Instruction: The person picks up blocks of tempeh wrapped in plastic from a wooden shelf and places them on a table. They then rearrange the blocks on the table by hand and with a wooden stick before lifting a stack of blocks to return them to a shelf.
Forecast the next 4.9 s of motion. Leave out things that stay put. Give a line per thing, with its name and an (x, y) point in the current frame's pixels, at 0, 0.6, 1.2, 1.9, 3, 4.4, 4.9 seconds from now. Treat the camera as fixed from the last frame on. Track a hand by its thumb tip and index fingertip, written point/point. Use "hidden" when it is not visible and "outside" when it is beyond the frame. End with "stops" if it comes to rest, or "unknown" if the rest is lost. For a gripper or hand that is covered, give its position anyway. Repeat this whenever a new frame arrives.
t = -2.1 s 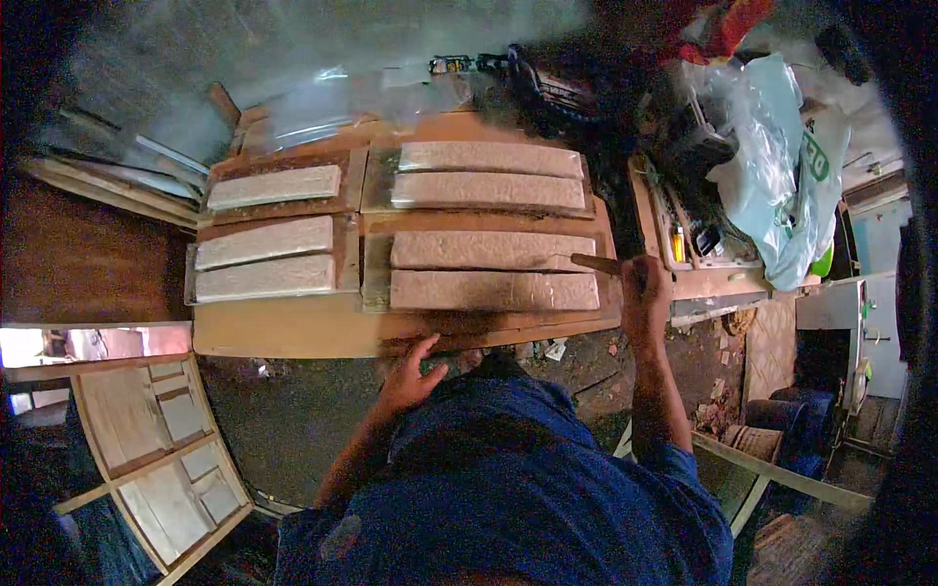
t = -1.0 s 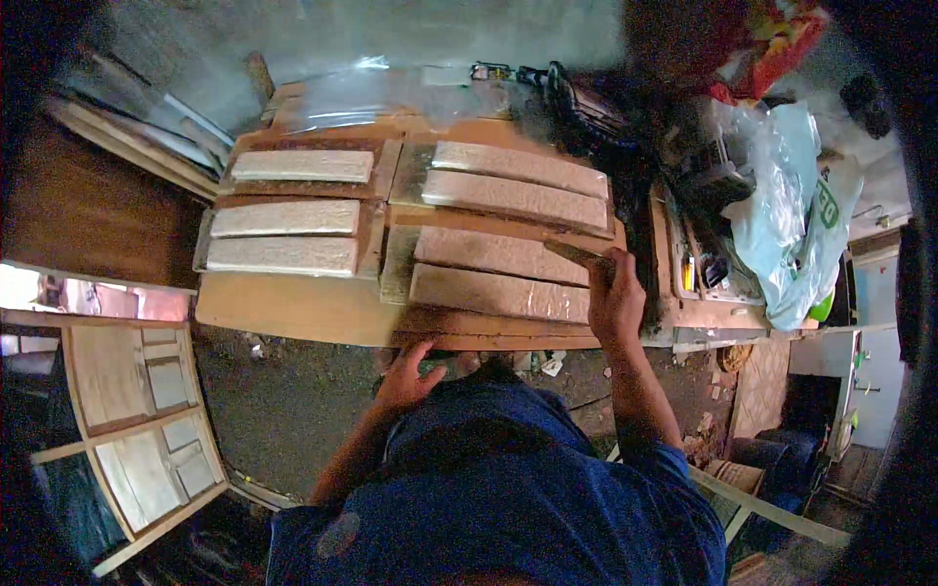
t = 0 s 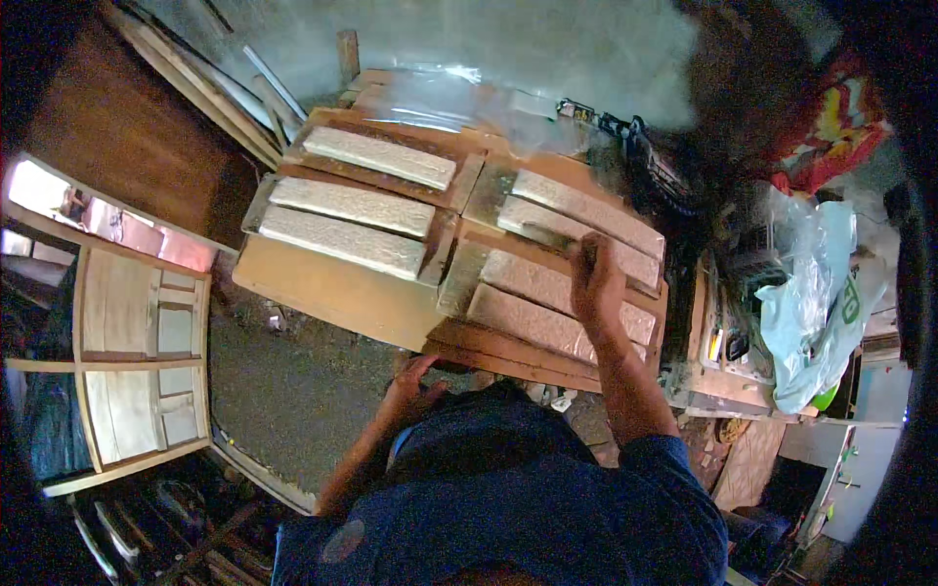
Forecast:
wooden stick tool: (557, 242) (613, 237) (657, 266) (707, 277) (585, 218) (636, 225) (667, 243)
left hand: (443, 386)/(435, 355) (444, 386)/(435, 354) (457, 385)/(451, 353) (462, 387)/(457, 356) (440, 386)/(435, 358) (439, 391)/(431, 359) (446, 392)/(437, 361)
right hand: (573, 249)/(581, 243) (633, 243)/(638, 243) (679, 273)/(683, 275) (700, 295)/(713, 286) (599, 224)/(607, 219) (665, 227)/(671, 230) (684, 249)/(694, 251)

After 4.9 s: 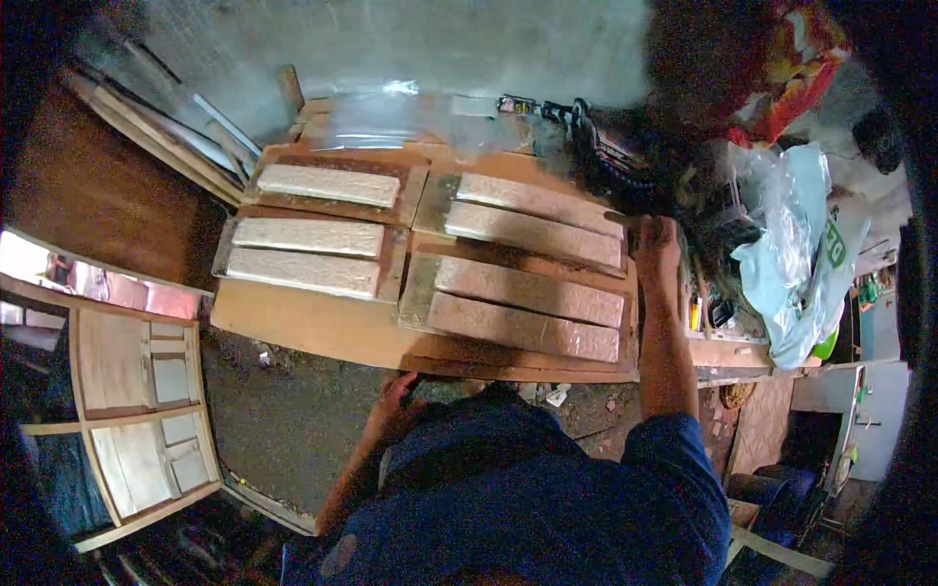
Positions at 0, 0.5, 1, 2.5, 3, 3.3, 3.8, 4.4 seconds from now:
wooden stick tool: (623, 220) (646, 227) (597, 184) (331, 250) (272, 250) (250, 251) (242, 227) (311, 223)
left hand: (424, 403)/(411, 374) (426, 409)/(411, 378) (417, 407)/(403, 378) (319, 346)/(298, 319) (311, 327)/(284, 297) (316, 329)/(288, 296) (321, 333)/(290, 296) (321, 333)/(297, 300)
right hand: (641, 223)/(652, 222) (668, 222)/(676, 232) (595, 200)/(605, 197) (345, 248)/(350, 233) (281, 246)/(284, 229) (257, 250)/(260, 236) (247, 220)/(253, 210) (328, 217)/(330, 208)

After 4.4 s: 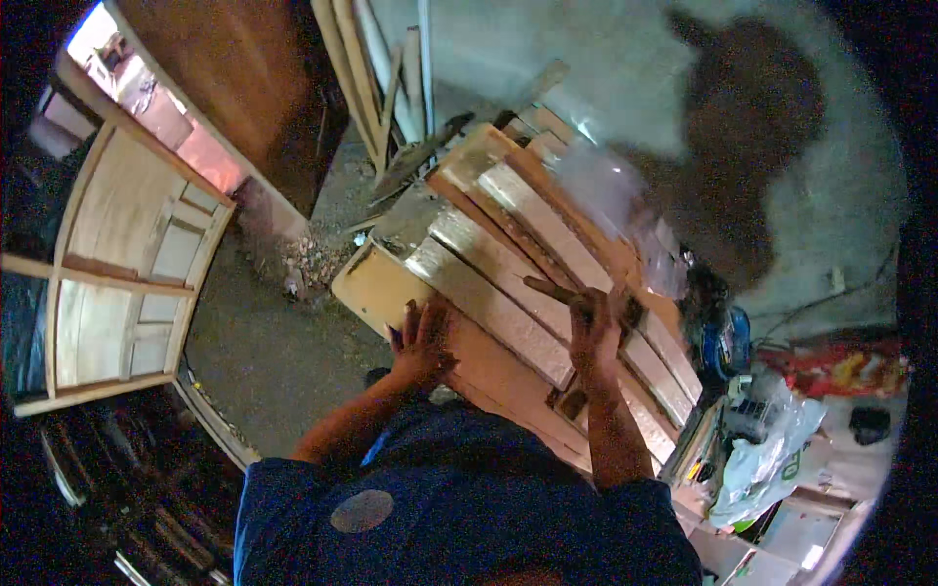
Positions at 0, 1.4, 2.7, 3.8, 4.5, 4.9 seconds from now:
wooden stick tool: (555, 292) (642, 351) (566, 196) (614, 285) (624, 272) (598, 262)
left hand: (453, 360)/(447, 317) (432, 318)/(406, 277) (439, 325)/(414, 285) (435, 324)/(420, 282) (435, 322)/(415, 282) (433, 331)/(410, 289)
right hand: (581, 306)/(587, 298) (628, 359)/(637, 351) (577, 210)/(582, 208) (636, 297)/(639, 298) (626, 288)/(631, 293) (602, 283)/(592, 278)

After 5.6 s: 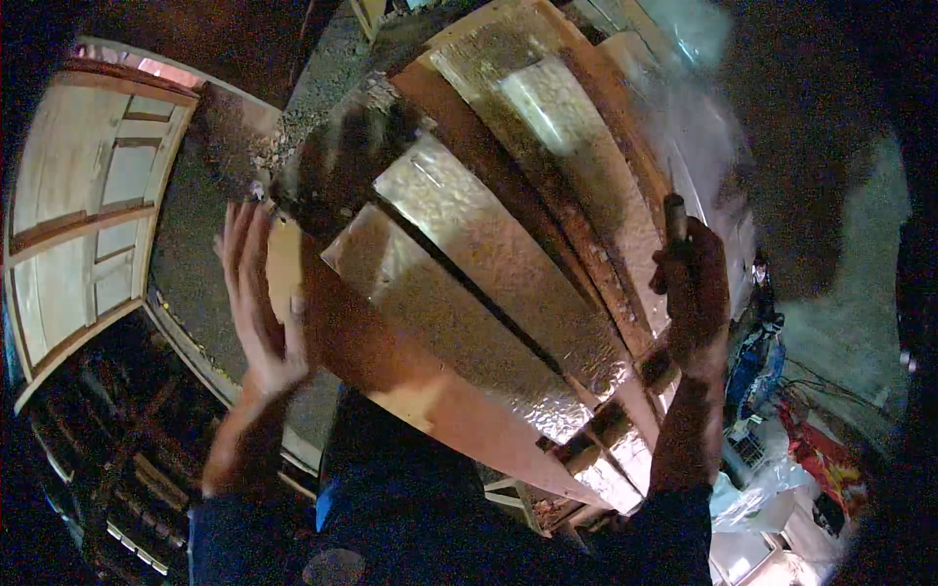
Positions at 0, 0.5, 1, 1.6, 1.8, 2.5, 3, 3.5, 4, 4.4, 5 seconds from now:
plastic-wrapped tempeh block: (595, 173) (595, 173) (595, 173) (595, 173) (595, 173) (595, 173) (585, 162) (585, 155) (616, 182) (594, 243) (542, 544)
wooden stick tool: (676, 231) (627, 141) (663, 131) (710, 120) (710, 114) (689, 107) (672, 134) hidden hidden hidden hidden
left hand: (306, 277)/(273, 211) (500, 99)/(520, 30) (511, 107)/(546, 55) (528, 106)/(561, 50) (526, 107)/(556, 52) (528, 110)/(557, 52) (523, 111)/(552, 58) (506, 95)/(546, 34) (491, 46)/(487, 10) (549, 275)/(466, 143) unknown
right hand: (669, 254)/(676, 224) (645, 177)/(627, 144) (628, 144)/(602, 112) (613, 127)/(583, 97) (612, 127)/(584, 97) (598, 130)/(581, 103) (595, 140)/(588, 105) (608, 232)/(629, 202) (642, 239)/(631, 187) (631, 366)/(629, 278) outside/(584, 580)

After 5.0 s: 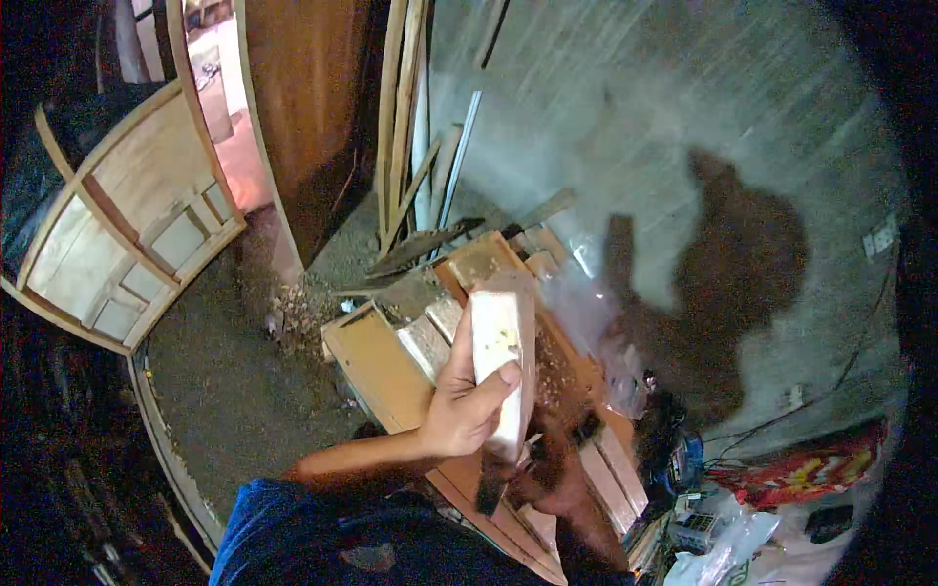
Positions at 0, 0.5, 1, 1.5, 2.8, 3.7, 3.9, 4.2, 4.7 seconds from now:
plastic-wrapped tempeh block: (501, 374) (518, 413) (509, 431) (515, 457) (517, 482) (447, 389) (443, 362) (494, 347) (523, 347)
wooden stick tool: hidden hidden hidden (686, 459) (705, 480) (492, 473) hidden hidden hidden
left hand: (515, 369)/(478, 298) (534, 432)/(499, 298) (526, 451)/(490, 310) (516, 459)/(511, 325) (514, 474)/(520, 344) (375, 340)/(431, 298) (397, 305)/(419, 281) (457, 286)/(480, 287) (490, 286)/(493, 297)
right hand: (505, 458)/(525, 409) (580, 445)/(589, 434) (564, 453)/(565, 436) (549, 474)/(559, 445) (570, 480)/(567, 468) (447, 500)/(488, 423) (449, 478)/(482, 430) (504, 434)/(530, 408) (534, 384)/(547, 378)

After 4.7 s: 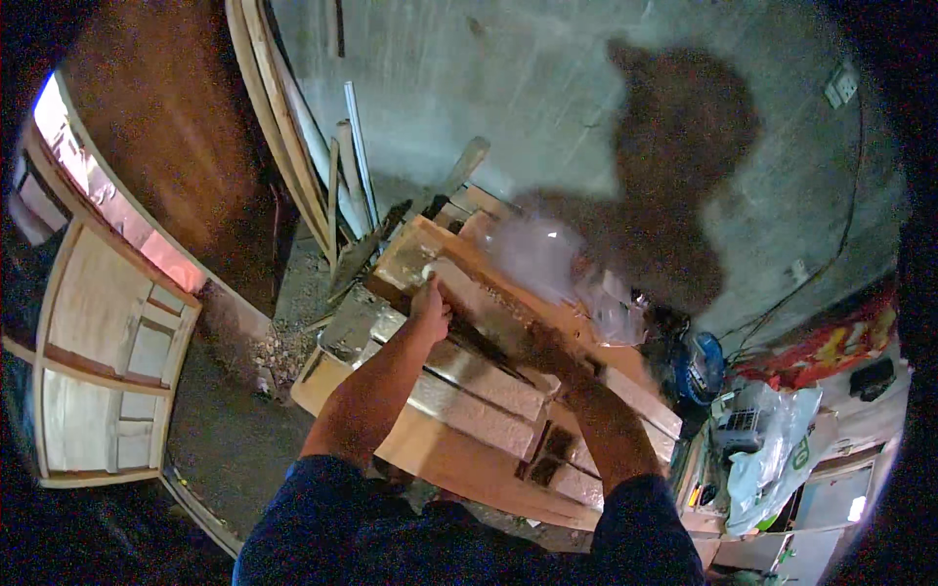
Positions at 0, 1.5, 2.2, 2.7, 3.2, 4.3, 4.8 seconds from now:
plastic-wrapped tempeh block: (488, 321) (527, 327) stops
wooden stick tool: hidden (548, 478) (557, 469) (563, 463) (580, 323) hidden hidden
left hand: (429, 274)/(439, 281) (465, 484)/(462, 463) (512, 520)/(502, 514) (454, 492)/(447, 498) (362, 554)/(357, 549) (403, 563)/(397, 554) (456, 527)/(450, 521)
right hand: (516, 352)/(528, 339) (537, 500)/(539, 483) (522, 527)/(514, 516) (574, 478)/(572, 464) (585, 336)/(594, 325) (528, 410)/(535, 387) (537, 432)/(534, 413)

